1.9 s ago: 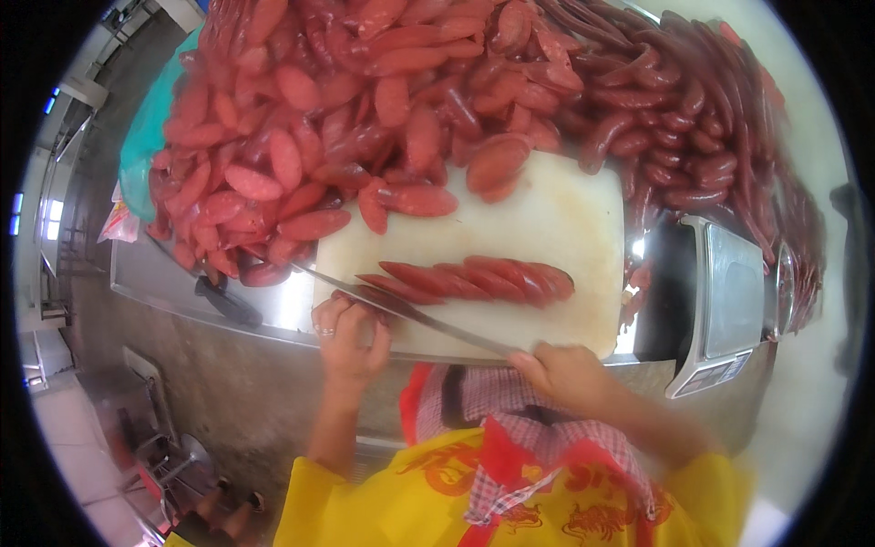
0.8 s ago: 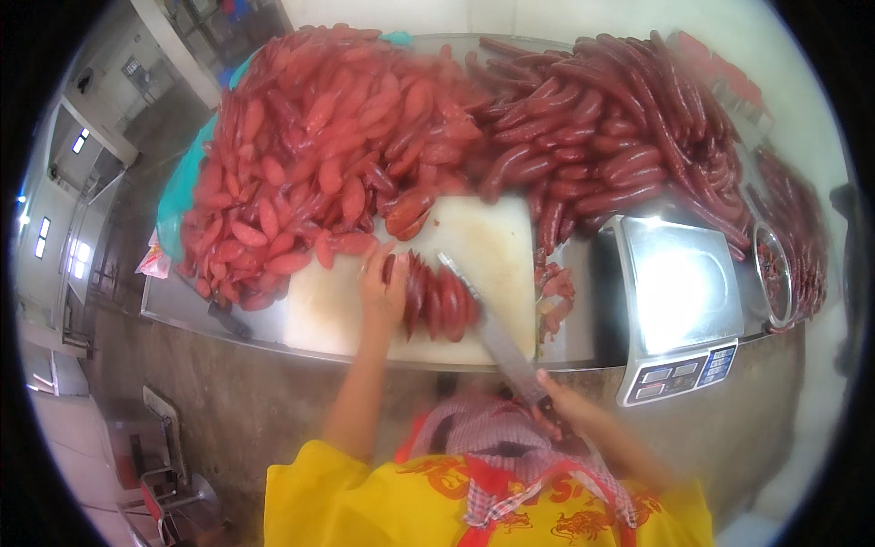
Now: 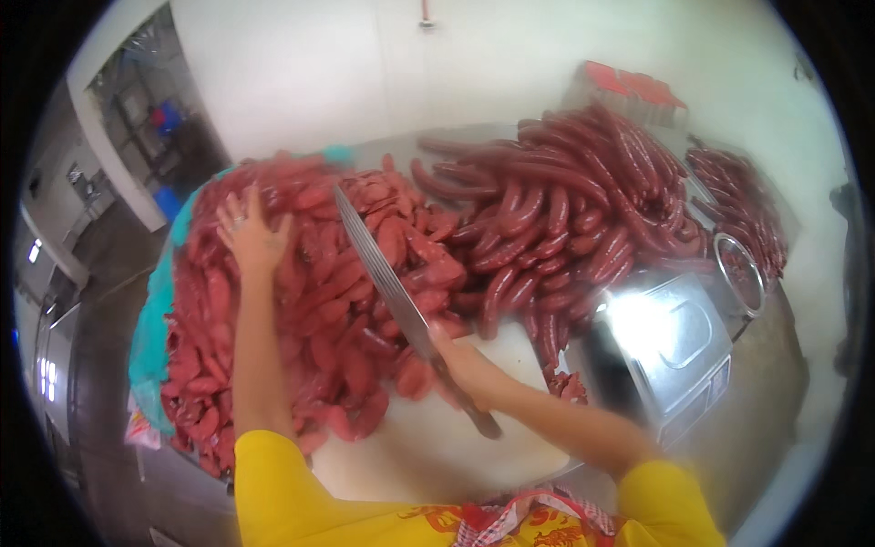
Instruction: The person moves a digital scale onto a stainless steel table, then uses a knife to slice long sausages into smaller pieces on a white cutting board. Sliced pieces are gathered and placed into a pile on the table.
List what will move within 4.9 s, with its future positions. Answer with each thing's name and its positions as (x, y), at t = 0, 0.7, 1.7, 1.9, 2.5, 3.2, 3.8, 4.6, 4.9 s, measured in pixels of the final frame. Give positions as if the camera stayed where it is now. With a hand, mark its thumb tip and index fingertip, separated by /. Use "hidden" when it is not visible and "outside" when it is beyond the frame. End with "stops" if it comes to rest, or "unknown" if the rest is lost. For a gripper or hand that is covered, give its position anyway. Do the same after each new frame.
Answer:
long kitchen knife: (407, 315) (602, 343) (618, 352) (565, 383) (541, 438) (527, 449) (529, 455) (460, 454) (494, 465)
long red sausage: (462, 175) (467, 175) (478, 406) (457, 443) (434, 454) stops
left hand: (285, 220)/(253, 185) (464, 181)/(453, 185) (440, 439)/(420, 423) (415, 466)/(401, 444) (497, 455)/(491, 449) (490, 457)/(486, 451) (476, 463)/(471, 458) (462, 467)/(456, 463) (442, 472)/(431, 469)
right hand: (430, 316)/(431, 373) (606, 402)/(576, 422) (645, 415)/(606, 459) (616, 428)/(598, 464) (596, 431)/(620, 434) (589, 447)/(606, 451) (588, 455)/(608, 458) (513, 456)/(540, 459) (556, 463)/(579, 466)

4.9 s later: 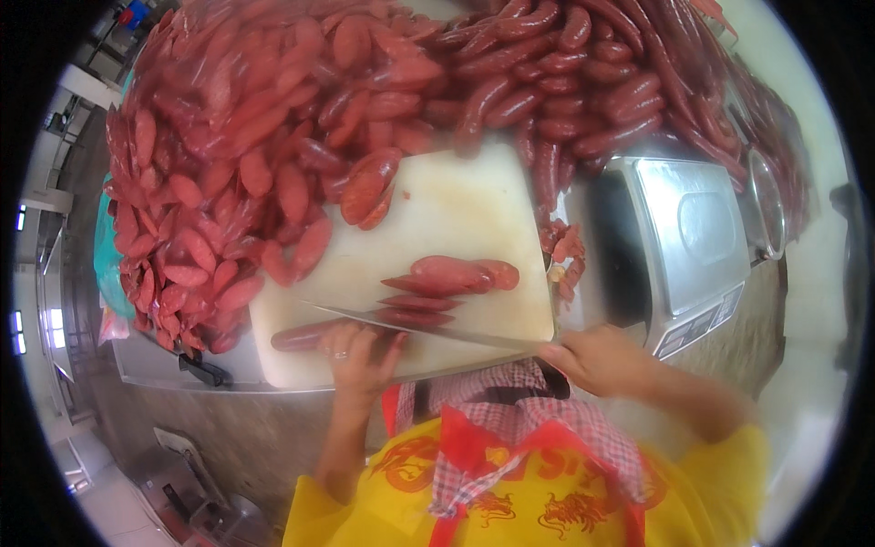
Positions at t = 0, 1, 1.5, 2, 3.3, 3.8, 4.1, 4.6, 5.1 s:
long kitchen knife: (458, 335) (363, 328) (371, 334) (392, 348) (346, 350) (490, 325) (535, 315) (494, 316) (510, 147)
long red sausage: (394, 312) (382, 308) (381, 309) (378, 311) (378, 307) (390, 291) (437, 279) (387, 232) hidden
left hand: (395, 335)/(380, 331) (368, 344)/(355, 339) (350, 346)/(337, 343) (334, 351)/(321, 345) (312, 351)/(299, 349) (298, 303)/(281, 295) (400, 249)/(374, 226) (407, 227)/(326, 200) (391, 198)/(392, 170)
right hand: (536, 348)/(563, 357) (418, 339)/(462, 337) (429, 348)/(476, 350) (449, 366)/(496, 368) (395, 367)/(441, 370) (559, 343)/(570, 388) (578, 336)/(573, 386) (509, 299)/(526, 352) (553, 176)/(551, 248)

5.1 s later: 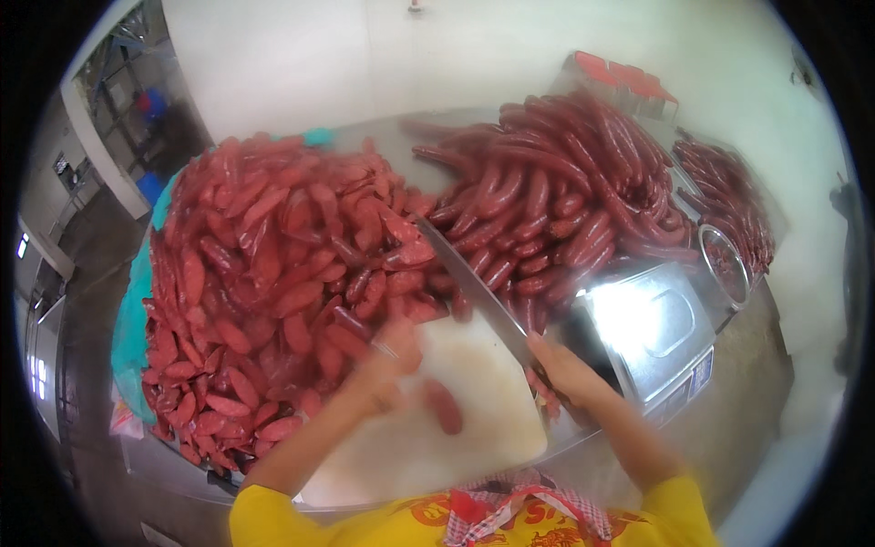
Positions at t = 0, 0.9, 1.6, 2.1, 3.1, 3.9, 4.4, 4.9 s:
long kitchen knife: (495, 315) (544, 350) (565, 352) (581, 359) (531, 452) (515, 411) (519, 409) (490, 423)
long curved red sausage: hidden (451, 159) (416, 132) (315, 397) (415, 443) (431, 452) (417, 449) (423, 448)
left hand: (414, 361)/(412, 339) (456, 175)/(447, 173) (420, 136)/(414, 142) (356, 466)/(364, 429) (478, 428)/(463, 414) (499, 427)/(478, 421) (488, 434)/(470, 420) (484, 445)/(473, 426)
right hand: (528, 331)/(533, 381) (573, 402)/(551, 442) (595, 402)/(564, 443) (619, 406)/(589, 452) (579, 497)/(591, 496) (546, 457)/(549, 472) (559, 443)/(552, 473) (526, 450)/(540, 454)

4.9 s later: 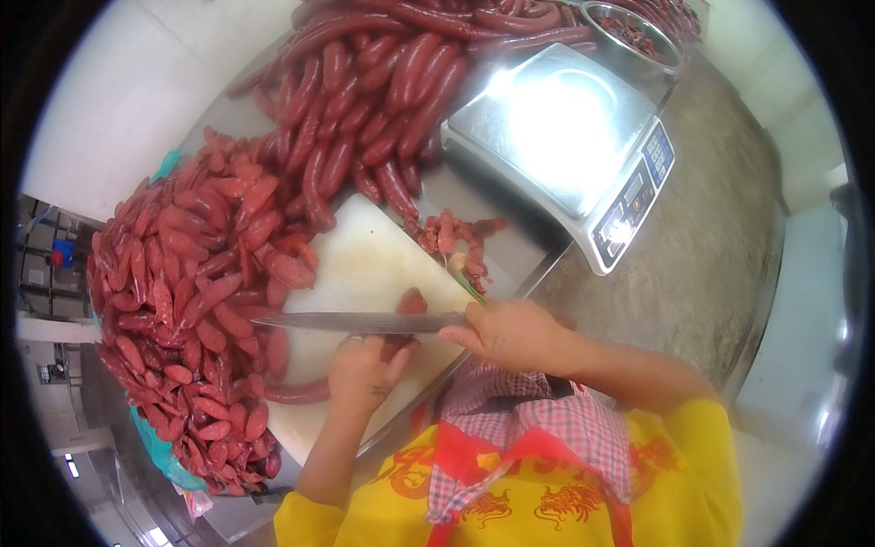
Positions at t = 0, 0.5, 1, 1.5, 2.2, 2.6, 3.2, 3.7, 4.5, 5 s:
long kitchen knife: (396, 323) (461, 310) (515, 285) (446, 288) (450, 322) (405, 338) (425, 349) (403, 363) (403, 382) (412, 385)
long curved red sausage: (350, 380) (349, 378) (278, 398) (377, 379) (371, 382) (370, 382) (368, 388) stops
left hand: (414, 347)/(392, 331) (412, 344)/(386, 326) (321, 376)/(294, 361) (436, 358)/(403, 339) (427, 358)/(402, 359) (426, 361)/(407, 363) (408, 375)/(388, 376) (400, 382)/(377, 386) (392, 397)/(372, 400) (377, 410)/(361, 415)
right hand: (448, 337)/(486, 329) (531, 328)/(560, 331) (573, 304)/(594, 354) (522, 298)/(547, 321) (510, 296)/(551, 281) (458, 316)/(492, 308) (481, 331)/(520, 320) (458, 346)/(503, 335) (447, 367)/(493, 349) (453, 375)/(498, 352)

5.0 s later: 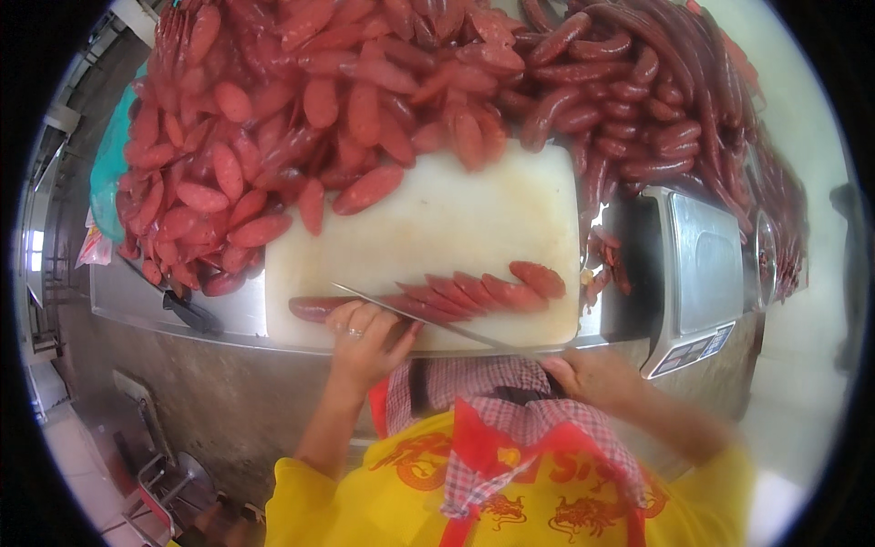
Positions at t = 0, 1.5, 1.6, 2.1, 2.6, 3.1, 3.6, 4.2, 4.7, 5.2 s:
long kitchen knife: (468, 334) (407, 343) (424, 348) (375, 329) (328, 310) (580, 298) (543, 335) (434, 59) (603, 208) (729, 368)
long curved red sausage: (424, 301) (406, 294) (405, 291) (407, 287) (416, 288) (461, 281) (485, 254) hidden hidden hidden
long red sausage: hidden hidden hidden hidden hidden hidden (529, 35) (529, 35) (529, 25) (649, 27)
left hand: (409, 326)/(398, 321) (345, 331)/(332, 320) (344, 330)/(331, 318) (330, 323)/(316, 314) (328, 319)/(318, 315) (392, 250)/(373, 231) (519, 263)/(463, 213) outside (534, 15)/(511, 0) (632, 35)/(621, 33)
right hand: (533, 360)/(558, 367) (476, 368)/(504, 373) (494, 378)/(519, 380) (447, 363)/(476, 366) (383, 332)/(424, 352) (609, 335)/(588, 385) (567, 332)/(563, 383) (467, 62)/(461, 137) (625, 269)/(582, 316) (704, 419)/(659, 420)

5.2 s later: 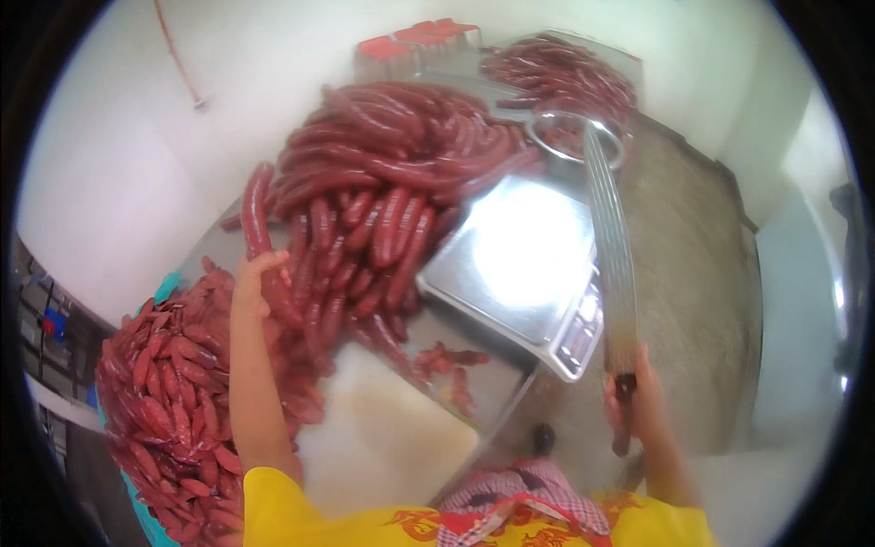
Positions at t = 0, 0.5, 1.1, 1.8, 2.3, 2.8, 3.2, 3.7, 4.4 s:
long kitchen knife: (619, 287) (690, 276) (707, 263) (685, 262) (532, 309) (429, 447) (403, 458) (426, 458) (385, 481)
long red sausage: (262, 249) (553, 257) (576, 256) (537, 269) (388, 475) (374, 493) stops
left hand: (278, 245)/(279, 245) (544, 253)/(521, 242) (591, 181)/(567, 168) (561, 254)/(524, 248) (413, 476)/(380, 471) (414, 478)/(403, 479) (416, 476)/(406, 482) (414, 479)/(403, 480) (403, 495)/(393, 494)
right hand: (648, 345)/(614, 395) (710, 327)/(682, 369) (727, 315)/(700, 353) (709, 305)/(686, 346) (601, 351)/(590, 399) (478, 426)/(513, 411) (440, 443)/(471, 428) (461, 445)/(499, 432) (421, 477)/(452, 459)

